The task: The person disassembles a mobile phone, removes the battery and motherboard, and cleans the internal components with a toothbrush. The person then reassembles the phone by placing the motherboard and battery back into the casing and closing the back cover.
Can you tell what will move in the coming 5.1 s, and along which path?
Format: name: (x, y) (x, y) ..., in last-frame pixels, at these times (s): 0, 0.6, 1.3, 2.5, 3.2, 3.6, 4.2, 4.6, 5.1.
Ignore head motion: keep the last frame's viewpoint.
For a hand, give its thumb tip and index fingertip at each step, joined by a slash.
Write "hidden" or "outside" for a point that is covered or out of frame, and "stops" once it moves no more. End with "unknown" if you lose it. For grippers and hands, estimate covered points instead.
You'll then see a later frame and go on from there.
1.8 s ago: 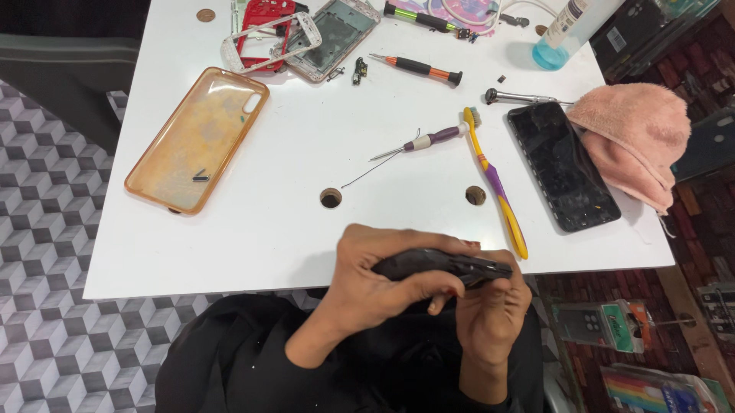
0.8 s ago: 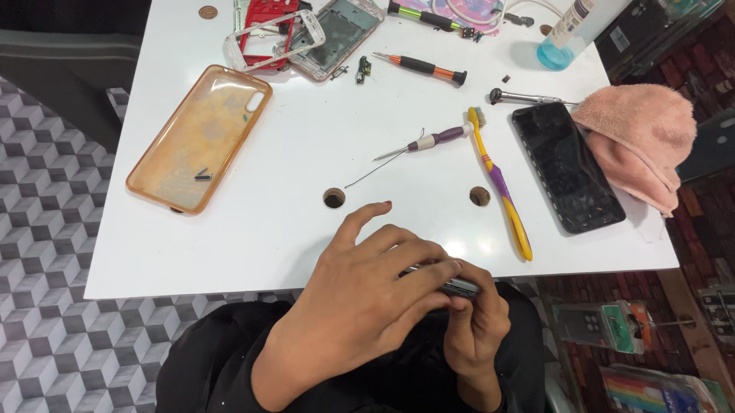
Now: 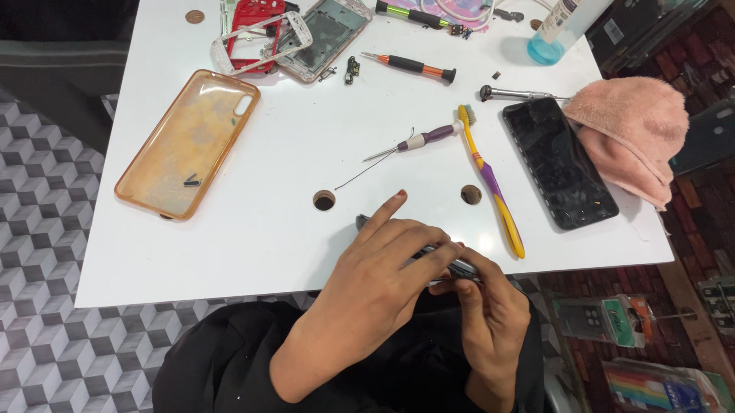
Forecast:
black phone front housing: (431, 255) (444, 260) (424, 250) (433, 253) (457, 270) (422, 297) (423, 286) (440, 279) (367, 234)
left hand: (424, 272)/(454, 249) (453, 271)/(468, 255) (428, 246)/(437, 225) (464, 272)/(456, 249) (452, 281)/(455, 252) (446, 334)/(451, 295) (468, 328)/(456, 312) (459, 284)/(462, 258) (337, 178)/(347, 160)
right hand: (457, 275)/(458, 245) (472, 268)/(468, 249) (460, 272)/(461, 247) (458, 274)/(469, 244) (467, 276)/(472, 259) (434, 309)/(453, 274) (446, 301)/(457, 275) (456, 273)/(466, 246) (431, 261)/(440, 239)

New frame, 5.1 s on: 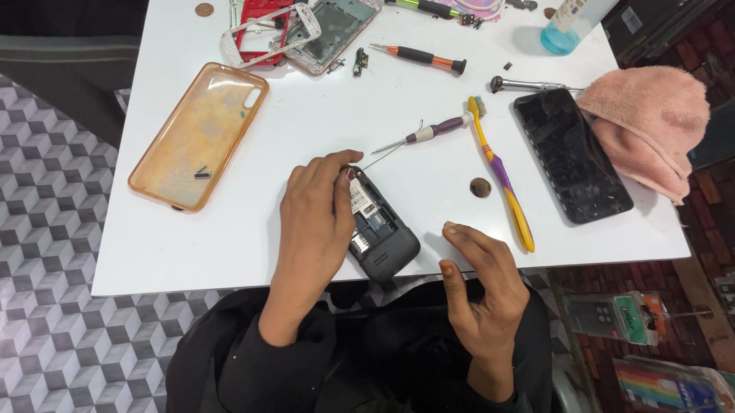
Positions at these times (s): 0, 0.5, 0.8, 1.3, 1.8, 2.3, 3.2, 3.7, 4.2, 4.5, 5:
black phone front housing: (377, 229) (375, 226) (375, 226) (375, 226) (375, 226) (370, 228) (381, 226) (366, 222) (364, 215) (376, 214) (375, 216)
black phone back housing: (378, 226) (375, 225) (375, 225) (375, 225) (375, 225) (365, 228) (375, 225) (361, 219) (354, 213) (361, 210) (343, 170)
purple and white screwdriver: (424, 134) (424, 134) (424, 134) (424, 134) (424, 134) (421, 170) (435, 174) (435, 167) (431, 151) (387, 155) (387, 155)
left hand: (347, 173)/(357, 156) (369, 187)/(378, 164) (440, 330)/(463, 323) (450, 378)/(469, 356) (352, 249)/(366, 211) (352, 256)/(346, 210) (401, 297)/(367, 189) (326, 283)/(368, 230) (359, 281)/(345, 229) (360, 256)/(348, 221) (325, 189)/(328, 181)
right hand: (440, 256)/(449, 234) (431, 257)/(435, 237) (430, 253)/(428, 237) (440, 241)/(438, 231) (413, 200)/(423, 154) (418, 179)/(425, 156) (439, 178)/(442, 164) (437, 182)/(433, 161) (450, 176)/(446, 142) (449, 202)/(438, 178) (425, 212)/(423, 197)

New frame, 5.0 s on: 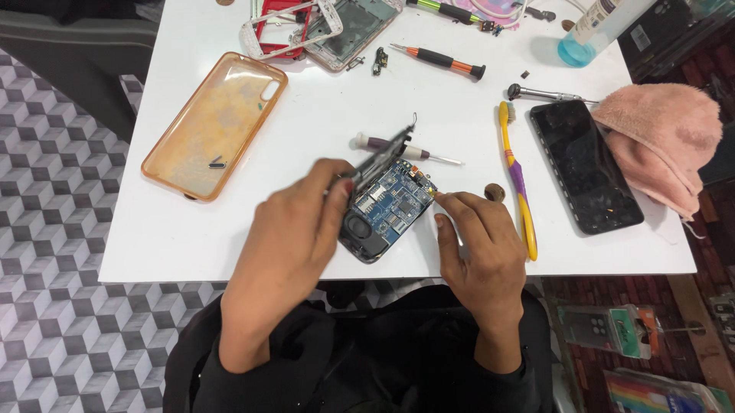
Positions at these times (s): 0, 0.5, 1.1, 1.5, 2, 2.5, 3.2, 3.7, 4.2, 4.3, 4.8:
black phone back housing: (373, 164) (332, 167) (321, 158) stops
blue phone motherboard: (393, 204) (393, 204) (393, 203) (395, 202) (394, 202) (389, 205) (388, 205) (398, 199) (375, 180) (375, 171) (313, 139)
small black speaker module: (364, 234) (364, 234) (365, 237) (363, 230) (349, 213) (337, 179) (316, 179) (298, 179) stops
left hand: (344, 183)/(346, 174) (282, 150)/(271, 146) (375, 261)/(366, 226) (377, 246)/(371, 207) (368, 233)/(369, 199) (353, 190)/(342, 165) (356, 199)/(336, 165) (393, 231)/(384, 180) (369, 198)/(361, 175) (354, 187)/(353, 167) (281, 147)/(278, 132)
right hand: (440, 212)/(440, 196) (441, 212)/(442, 200) (433, 220)/(430, 195) (427, 222)/(429, 198) (427, 223)/(432, 205) (427, 222)/(435, 213) (427, 222)/(432, 211) (430, 221)/(437, 204) (428, 223)/(433, 199) (428, 223)/(429, 199) (427, 221)/(432, 204)

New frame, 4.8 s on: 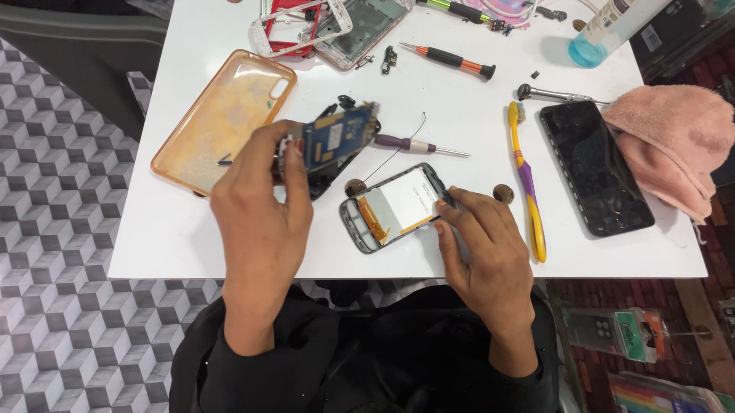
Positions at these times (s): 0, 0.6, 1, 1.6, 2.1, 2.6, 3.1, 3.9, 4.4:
black phone front housing: (395, 208) (401, 211) (401, 212) (399, 211) (416, 213) (382, 211) (382, 211) (382, 211) (366, 211)
blue phone motherboard: (330, 138) (305, 140) stops
white-backed LCD panel: (400, 203) (400, 203) (407, 208) (404, 210) (406, 210) (326, 156) (400, 197) (465, 225) (479, 236)
yellow and purple toothbrush: (526, 179) (526, 179) (526, 179) (526, 179) (526, 179) (526, 179) (546, 193) (585, 209) (459, 225)
left hand: (294, 145)/(291, 130) (301, 161)/(268, 123) (363, 228)/(374, 215) (387, 256)/(363, 233) (411, 257)/(384, 180) (377, 201)/(340, 131) (400, 186)/(435, 167) (448, 232)/(459, 156) (441, 249)/(449, 190)
right hand: (436, 222)/(442, 205) (439, 221)/(453, 222) (439, 221)/(451, 220) (442, 229)/(449, 222) (460, 258)/(456, 231) (539, 219)/(553, 196) (575, 233)/(575, 195) (577, 246)/(599, 215) (468, 280)/(465, 246)

